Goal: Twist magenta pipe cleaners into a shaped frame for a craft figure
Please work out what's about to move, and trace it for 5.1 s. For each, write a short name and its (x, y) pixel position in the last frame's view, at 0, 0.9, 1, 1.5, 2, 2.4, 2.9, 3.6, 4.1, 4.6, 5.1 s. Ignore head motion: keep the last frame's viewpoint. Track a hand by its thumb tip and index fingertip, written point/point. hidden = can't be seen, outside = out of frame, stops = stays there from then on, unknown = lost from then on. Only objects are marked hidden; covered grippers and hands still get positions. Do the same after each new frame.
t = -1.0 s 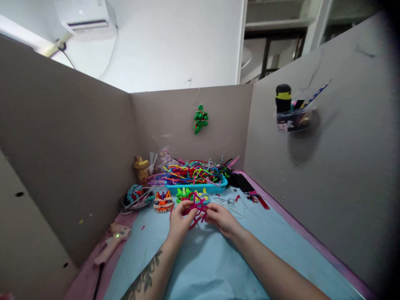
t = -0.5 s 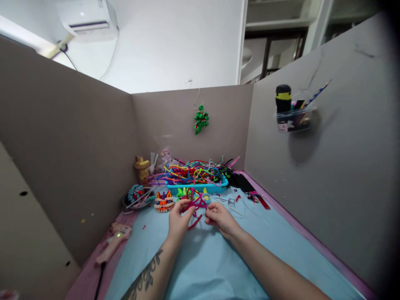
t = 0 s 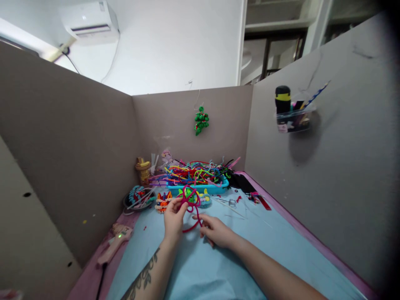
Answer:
magenta pipe cleaner frame: (191, 205) (202, 209) (202, 209) (197, 208) (197, 208) (199, 208) stops
left hand: (187, 203)/(183, 200) (200, 212)/(196, 207) (200, 212)/(196, 207) (191, 205)/(188, 203) (192, 205)/(189, 203) (195, 208)/(192, 205) stops
right hand: (202, 231)/(193, 219) (200, 221)/(199, 222) (199, 220)/(198, 222) (203, 214)/(201, 205) (203, 217)/(198, 207) (203, 218)/(197, 210) (203, 217)/(198, 209) (204, 217)/(201, 212) (205, 218)/(198, 211) stops

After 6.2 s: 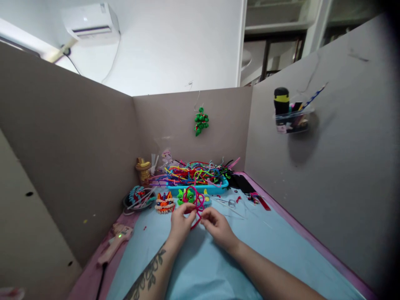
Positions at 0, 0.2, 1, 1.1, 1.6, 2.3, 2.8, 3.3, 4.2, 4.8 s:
magenta pipe cleaner frame: (196, 205) (198, 209) (201, 208) (202, 207) (202, 207) (201, 207) (202, 211) (202, 213) (202, 207) (201, 208)
left hand: (197, 212)/(196, 208) (194, 208)/(192, 204) (202, 213)/(199, 209) (203, 213)/(199, 210) (200, 212)/(198, 209) (201, 215)/(199, 212) (202, 215)/(198, 210) (199, 211)/(196, 205) (202, 213)/(202, 211) (204, 216)/(201, 214)
right hand: (202, 220)/(201, 219) (212, 207)/(203, 206) (206, 212)/(205, 212) (207, 212)/(205, 212) (208, 209)/(207, 211) (205, 212)/(205, 216) (206, 211)/(206, 212) (206, 209)/(207, 214) (206, 210)/(207, 215) (208, 212)/(208, 207)

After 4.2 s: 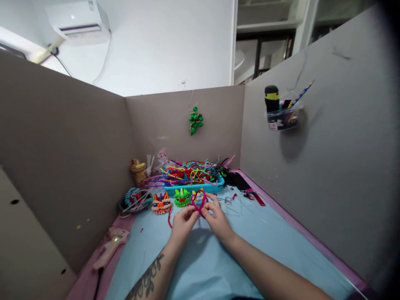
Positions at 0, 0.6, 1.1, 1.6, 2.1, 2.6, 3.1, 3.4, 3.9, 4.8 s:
magenta pipe cleaner frame: (199, 206) (198, 207) (198, 207) (199, 208) (199, 209) (194, 210) (196, 209) (193, 206) (197, 210) (200, 215)
left hand: (199, 213)/(198, 210) (201, 215)/(198, 214) (201, 215)/(198, 213) (201, 215)/(198, 213) (200, 216)/(198, 213) (193, 208)/(189, 207) (195, 210)/(191, 208) (194, 210)/(191, 207) (196, 211)/(193, 207) (198, 216)/(196, 214)
right hand: (202, 209)/(203, 214) (204, 211)/(205, 206) (203, 210)/(203, 210) (202, 210)/(201, 218) (201, 210)/(200, 219) (203, 213)/(199, 212) (200, 217)/(197, 220) (200, 214)/(198, 219) (203, 211)/(200, 212) (199, 216)/(201, 221)

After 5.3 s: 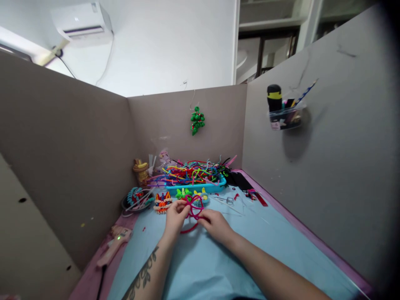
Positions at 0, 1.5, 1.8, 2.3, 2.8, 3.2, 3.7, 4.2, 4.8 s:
left hand: (190, 206)/(186, 204) (197, 213)/(194, 203) (195, 210)/(193, 201) (202, 214)/(197, 203) (202, 213)/(196, 202) (201, 214)/(199, 205) (192, 207)/(189, 200) (197, 211)/(195, 204) (194, 208)/(191, 201)
right hand: (199, 220)/(197, 222) (202, 206)/(204, 213) (206, 202)/(205, 207) (203, 204)/(203, 211) (203, 205)/(203, 209) (203, 207)/(204, 208) (209, 201)/(212, 196) (206, 209)/(204, 211) (203, 215)/(200, 214)

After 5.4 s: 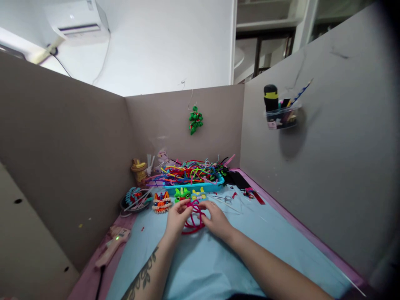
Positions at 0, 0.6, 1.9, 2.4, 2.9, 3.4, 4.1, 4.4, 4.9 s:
left hand: (193, 207)/(190, 200) (193, 209)/(192, 201) (190, 205)/(186, 197) (192, 210)/(193, 202) (192, 206)/(191, 198) (197, 211)/(197, 205) (197, 211)/(192, 203) (195, 210)/(191, 200) (197, 211)/(196, 202)
right hand: (204, 216)/(198, 207) (202, 213)/(193, 206) (197, 221)/(196, 210) (203, 213)/(198, 211) (199, 212)/(201, 201) (199, 210)/(203, 215) (202, 208)/(201, 204) (203, 205)/(205, 210) (200, 205)/(201, 210)

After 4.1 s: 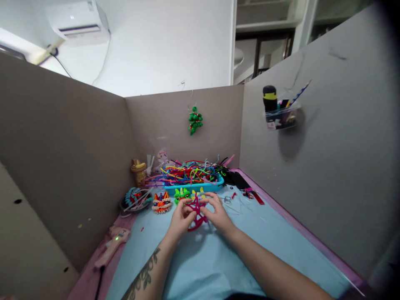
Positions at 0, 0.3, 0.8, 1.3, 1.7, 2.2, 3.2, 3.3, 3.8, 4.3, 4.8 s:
right hand: (201, 208)/(201, 204) (202, 205)/(204, 210) (199, 206)/(201, 210) (205, 202)/(204, 205) (206, 201)/(206, 200) (209, 200)/(209, 195) (200, 208)/(201, 211) (203, 207)/(202, 206) (201, 211)/(198, 210) stops

